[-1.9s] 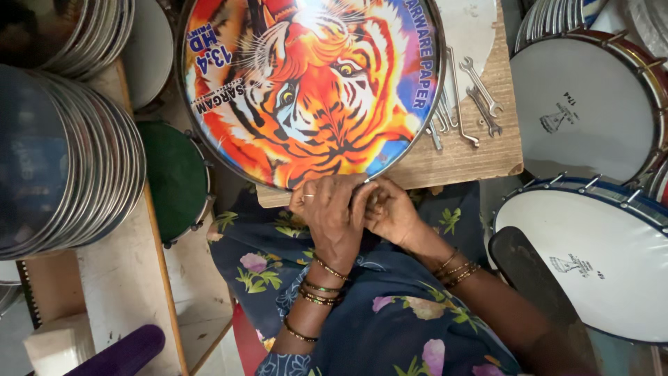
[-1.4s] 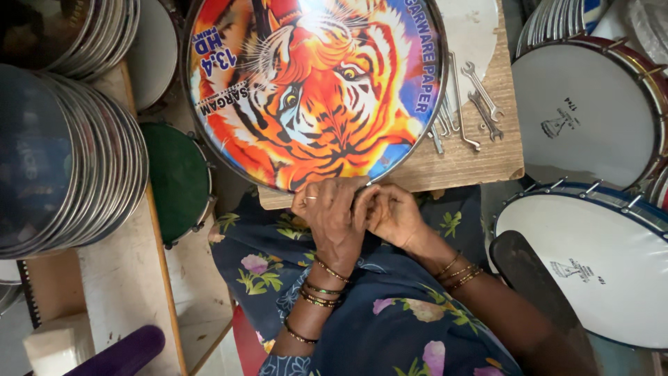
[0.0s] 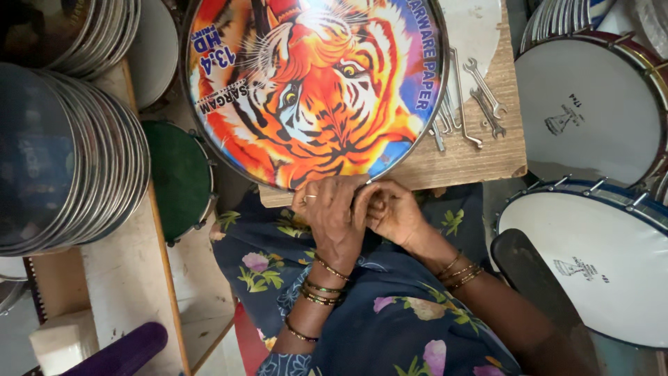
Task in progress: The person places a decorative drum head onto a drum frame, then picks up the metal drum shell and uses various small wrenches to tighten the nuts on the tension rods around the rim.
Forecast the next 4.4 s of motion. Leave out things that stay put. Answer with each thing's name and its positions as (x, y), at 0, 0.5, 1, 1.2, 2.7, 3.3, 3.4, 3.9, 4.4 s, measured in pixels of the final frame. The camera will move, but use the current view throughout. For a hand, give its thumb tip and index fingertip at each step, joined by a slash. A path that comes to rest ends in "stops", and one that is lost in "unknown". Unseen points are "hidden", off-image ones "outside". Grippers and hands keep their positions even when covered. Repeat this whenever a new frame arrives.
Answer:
metal hooked tension rod: (368, 182) (371, 175) (370, 170) (373, 169) (380, 169) stops
right hand: (380, 181)/(385, 194) (383, 186)/(377, 194) (379, 183)/(374, 190) (382, 185)/(371, 192) (382, 184)/(370, 186) (382, 184)/(372, 186) (382, 183)/(374, 186) (383, 185)/(368, 187) (384, 187)/(371, 192)

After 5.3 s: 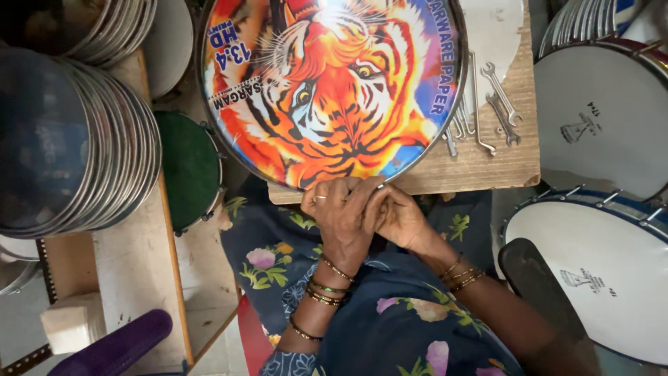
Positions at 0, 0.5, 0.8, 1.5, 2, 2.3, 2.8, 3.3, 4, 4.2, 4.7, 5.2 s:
drum with tiger-print head: (332, 69) (328, 70) (330, 64) (336, 96) (330, 96) (330, 87) (336, 77) (312, 58) (311, 60) (308, 58) (433, 55) (307, 64)
metal hooked tension rod: hidden hidden hidden hidden hidden hidden hidden hidden (437, 120) (435, 119) (523, 158) (392, 181)
metal hooked tension rod: (380, 186) (385, 184) (372, 198) (299, 129) (214, 48) (214, 48) (214, 48) hidden hidden hidden hidden hidden
left hand: (385, 192)/(378, 177) (381, 194)/(375, 180) (376, 198)/(364, 178) (266, 129)/(244, 120) (407, 198)/(398, 143) (365, 198)/(383, 155) (367, 212)/(369, 154) (363, 180)/(362, 128) (361, 176)/(362, 126) (362, 175)/(361, 126) (446, 178)/(458, 131) (355, 174)/(356, 137)
right hand: (393, 185)/(382, 189) (387, 187)/(384, 192) (388, 185)/(376, 187) (419, 189)/(412, 197) (420, 187)/(405, 188) (413, 179)/(393, 176) (414, 173)/(392, 163) (388, 152)/(369, 149) (429, 129)/(438, 127) (423, 128)/(438, 122) (521, 154)/(521, 155) (409, 191)/(410, 183)

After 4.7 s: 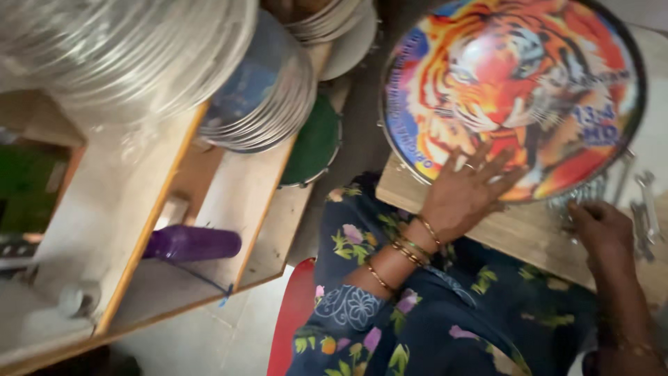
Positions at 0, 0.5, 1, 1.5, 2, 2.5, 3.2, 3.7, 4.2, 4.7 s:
drum with tiger-print head: (509, 96) (400, 85) (392, 87) (390, 88) (392, 87) (391, 87) stops
metal hooked tension rod: (571, 212) (439, 208) (434, 206) (437, 199) (435, 198) (435, 196) (425, 187) (423, 185) (437, 186) (439, 185)
left hand: (503, 209)/(523, 165) (418, 187)/(428, 153) (408, 186)/(426, 153) (410, 189)/(425, 154) (408, 189)/(426, 155) (405, 188)/(426, 156) (403, 184)/(428, 151) (419, 189)/(424, 152) (423, 187)/(418, 172) (421, 185)/(418, 171)
right hand: (570, 207)/(569, 209) (456, 220)/(456, 214) (445, 218)/(445, 217) (451, 210)/(448, 204) (449, 209)/(444, 201) (448, 202)/(444, 196) (424, 198)/(420, 190) (420, 189)/(434, 182) (425, 186)/(434, 175) (425, 186)/(433, 177)

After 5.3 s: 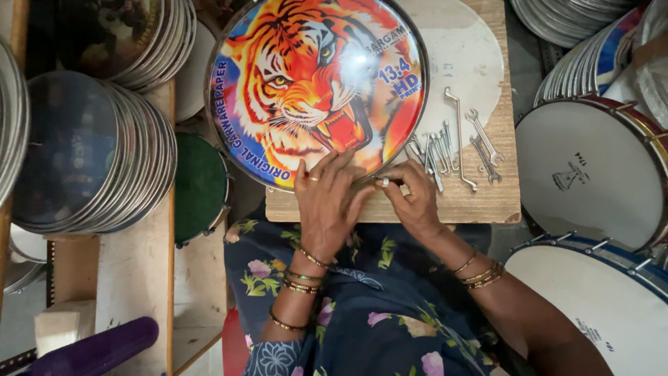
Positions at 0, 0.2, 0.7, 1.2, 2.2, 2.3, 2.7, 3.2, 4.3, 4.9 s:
metal hooked tension rod: (384, 183) (380, 182) (378, 181) (379, 178) (375, 179) (375, 179) (374, 178) (375, 179) (367, 185) (368, 184)
left hand: (370, 189)/(360, 171) (388, 199)/(367, 186) (381, 187)/(368, 183) (373, 185)/(369, 172) (384, 184)/(380, 165) (385, 184)/(379, 165) (382, 186)/(377, 169) (380, 187)/(373, 172) (379, 191)/(366, 176) (377, 187)/(365, 173)
right hand: (384, 181)/(385, 176) (383, 182)/(387, 176) (384, 185)/(384, 173) (382, 181)/(385, 175) (381, 182)/(370, 189) (378, 182)/(366, 193) (380, 184)/(365, 190) (370, 200)/(349, 199) (369, 189)/(365, 192) (372, 186)/(369, 186)

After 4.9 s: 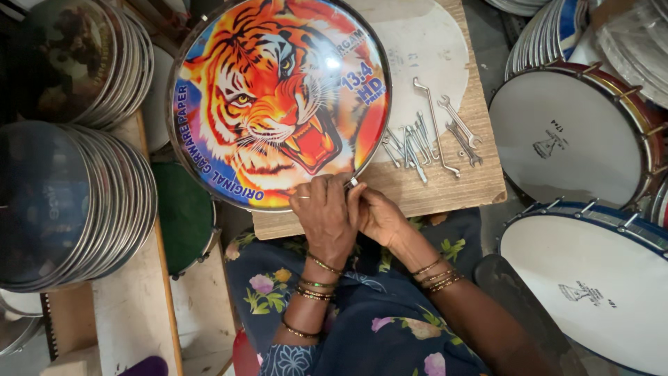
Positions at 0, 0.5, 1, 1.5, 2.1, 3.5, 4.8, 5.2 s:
metal hooked tension rod: (354, 183) (352, 184) (347, 191) (350, 193) (351, 196) (360, 199) (361, 199) (358, 191)
left hand: (361, 186)/(347, 174) (355, 201)/(345, 189) (350, 200)/(348, 194) (351, 198)/(349, 195) (353, 204)/(346, 189) (361, 208)/(336, 192) (358, 205)/(340, 190) (349, 200)/(349, 194)
right hand: (361, 184)/(358, 184) (361, 186)/(351, 186) (356, 190)/(344, 193) (359, 190)/(345, 195) (358, 195)/(351, 199) (361, 197)/(364, 196) (358, 196)/(363, 196) (362, 190)/(368, 177)

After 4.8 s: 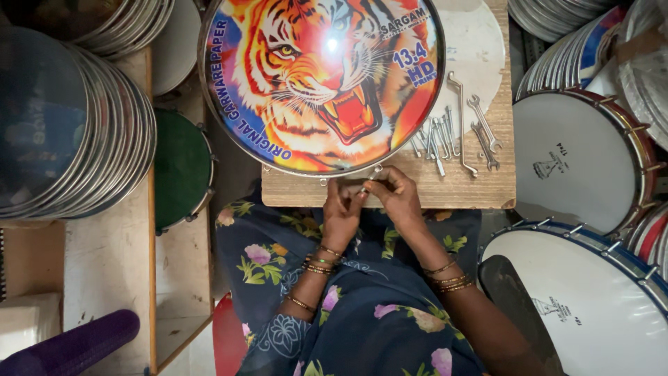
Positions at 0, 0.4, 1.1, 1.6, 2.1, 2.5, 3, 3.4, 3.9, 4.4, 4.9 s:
metal hooked tension rod: (365, 188) (367, 180) (386, 175) (398, 166) (395, 161) (393, 158) (390, 159) (384, 164) (372, 164) stops
left hand: (363, 194)/(347, 176) (355, 187)/(356, 181) (368, 182)/(368, 176) (376, 184)/(380, 173) (376, 182)/(383, 175) (376, 182)/(384, 176) (373, 214)/(376, 202) (400, 173)/(392, 155) (394, 166)/(386, 155) stops
right hand: (367, 184)/(372, 185) (377, 178)/(386, 167) (385, 174)/(390, 171) (396, 173)/(404, 164) (392, 168)/(400, 163) (387, 164)/(394, 152) (430, 154)/(426, 151) (394, 172)/(383, 171) (377, 174)/(392, 160) (387, 167)/(411, 156) (396, 161)/(406, 157)

